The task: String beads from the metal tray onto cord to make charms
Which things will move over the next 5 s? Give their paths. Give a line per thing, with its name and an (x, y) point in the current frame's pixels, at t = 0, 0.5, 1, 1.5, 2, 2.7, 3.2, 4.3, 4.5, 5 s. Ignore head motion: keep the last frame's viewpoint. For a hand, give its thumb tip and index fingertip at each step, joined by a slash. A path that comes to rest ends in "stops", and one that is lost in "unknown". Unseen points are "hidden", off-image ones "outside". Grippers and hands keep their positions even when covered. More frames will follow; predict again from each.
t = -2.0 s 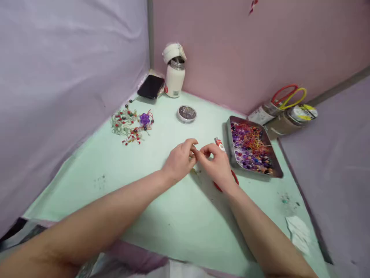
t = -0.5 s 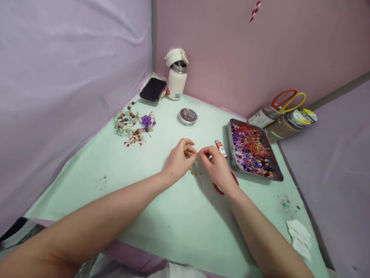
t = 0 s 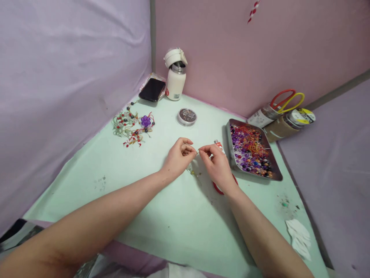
green beaded cord charm: (193, 168) (192, 168) (192, 169) (192, 168) (192, 169) (189, 166) (191, 168) (187, 166) stops
left hand: (195, 153)/(192, 145) (194, 151)/(190, 143) (196, 151)/(191, 144) (198, 150)/(193, 145) (198, 153)/(197, 153) (199, 151)/(198, 152) (198, 151)/(198, 151) (196, 147)/(198, 142) (192, 143)/(195, 141) (182, 136)/(185, 136)
right hand: (203, 151)/(200, 153) (202, 150)/(201, 153) (202, 152)/(197, 151) (203, 151)/(201, 154) (205, 150)/(202, 153) (205, 150)/(203, 153) (206, 150)/(204, 153) (211, 147)/(208, 149) (213, 146)/(209, 149) (207, 151)/(204, 151)

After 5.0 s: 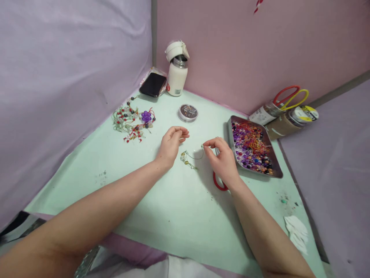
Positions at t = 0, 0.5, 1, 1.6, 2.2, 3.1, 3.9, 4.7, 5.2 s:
green beaded cord charm: (187, 159) (186, 159) (185, 158) (188, 159) (189, 158) (222, 157) (252, 139) (152, 116) (135, 128)
left hand: (183, 132)/(185, 132) (183, 135)/(186, 134) (184, 137)/(187, 135) (185, 138)/(187, 135) (187, 138)/(188, 136) (212, 159)/(215, 161) (211, 167)/(211, 166) (206, 170)/(209, 169) unknown
right hand: (207, 147)/(204, 147) (189, 164)/(193, 164) (190, 158)/(190, 160) (203, 149)/(201, 145) (202, 163)/(201, 168) (245, 148)/(245, 142) (313, 125)/(330, 107) (175, 84)/(180, 72) (144, 94)/(143, 85)

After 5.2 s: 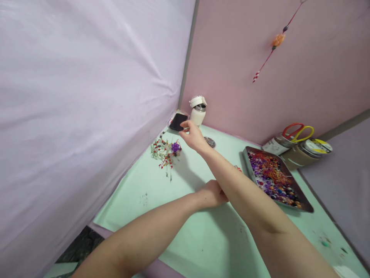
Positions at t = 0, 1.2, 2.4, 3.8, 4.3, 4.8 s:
right hand: (182, 133)/(181, 127) (238, 188)/(234, 189) (223, 167)/(218, 165) (218, 165)/(216, 168) (228, 167)/(226, 169) (236, 176)/(234, 179)

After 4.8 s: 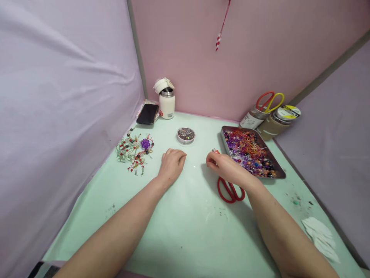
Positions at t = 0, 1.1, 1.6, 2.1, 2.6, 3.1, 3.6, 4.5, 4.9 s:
small round tin of silver beads: (186, 135) (195, 141) (194, 128) (194, 125) (195, 124) (189, 126) stops
left hand: (185, 157)/(187, 157) (191, 149)/(197, 148) (194, 134)/(200, 130) (194, 122)/(197, 120) (189, 124)/(196, 123) (192, 136)/(191, 131) (190, 118)/(188, 111) (191, 154)/(194, 155) (198, 157)/(197, 157)
right hand: (211, 163)/(209, 166) (227, 175)/(226, 181) (227, 171)/(225, 176) (223, 187)/(215, 191) (219, 188)/(211, 191) (230, 183)/(230, 191) (227, 192)/(230, 199) (209, 165)/(207, 167) (201, 156)/(202, 158)

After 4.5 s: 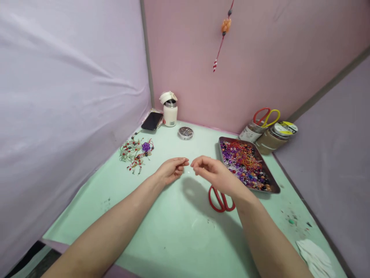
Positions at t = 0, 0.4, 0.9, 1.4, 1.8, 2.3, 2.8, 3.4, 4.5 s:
red-handled scissors: (220, 194) (220, 194) (220, 194) (220, 194) (220, 194) (220, 194) (220, 194) (213, 190) (219, 186)
left hand: (185, 159)/(187, 161) (191, 163)/(190, 163) (191, 163)/(189, 165) (191, 163)/(188, 167) (192, 165)/(189, 167) (185, 157)/(184, 159) (184, 158)/(182, 159) (179, 158)/(179, 157) (179, 157)/(178, 157)
right hand: (195, 168)/(194, 171) (193, 161)/(194, 164) (188, 160)/(191, 162) (184, 158)/(188, 162) (184, 159)/(190, 163) (183, 159)/(187, 162) (180, 159)/(184, 164) (215, 186)/(218, 188) (225, 191)/(220, 189)

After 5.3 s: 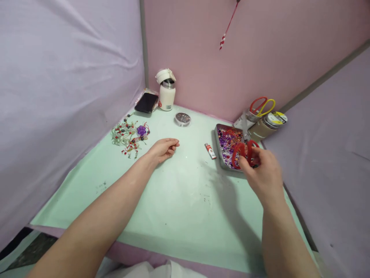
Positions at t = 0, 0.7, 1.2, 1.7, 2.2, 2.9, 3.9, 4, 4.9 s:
red-handled scissors: (245, 147) (208, 156) (195, 153) (197, 152) (212, 170) stops
left hand: (178, 142)/(177, 141) (177, 141)/(176, 140) (177, 141)/(176, 142) (182, 143)/(181, 144) (189, 153)/(190, 152) (192, 151)/(190, 152) (196, 147)/(196, 149) (195, 147)/(194, 149) (194, 151)/(194, 148)
right hand: (241, 157)/(246, 150) (201, 158)/(202, 159) (189, 147)/(191, 162) (188, 154)/(198, 162) (211, 175)/(217, 177) (196, 157)/(189, 153) (197, 145)/(195, 146) (196, 145)/(194, 147) (194, 148)/(192, 151)

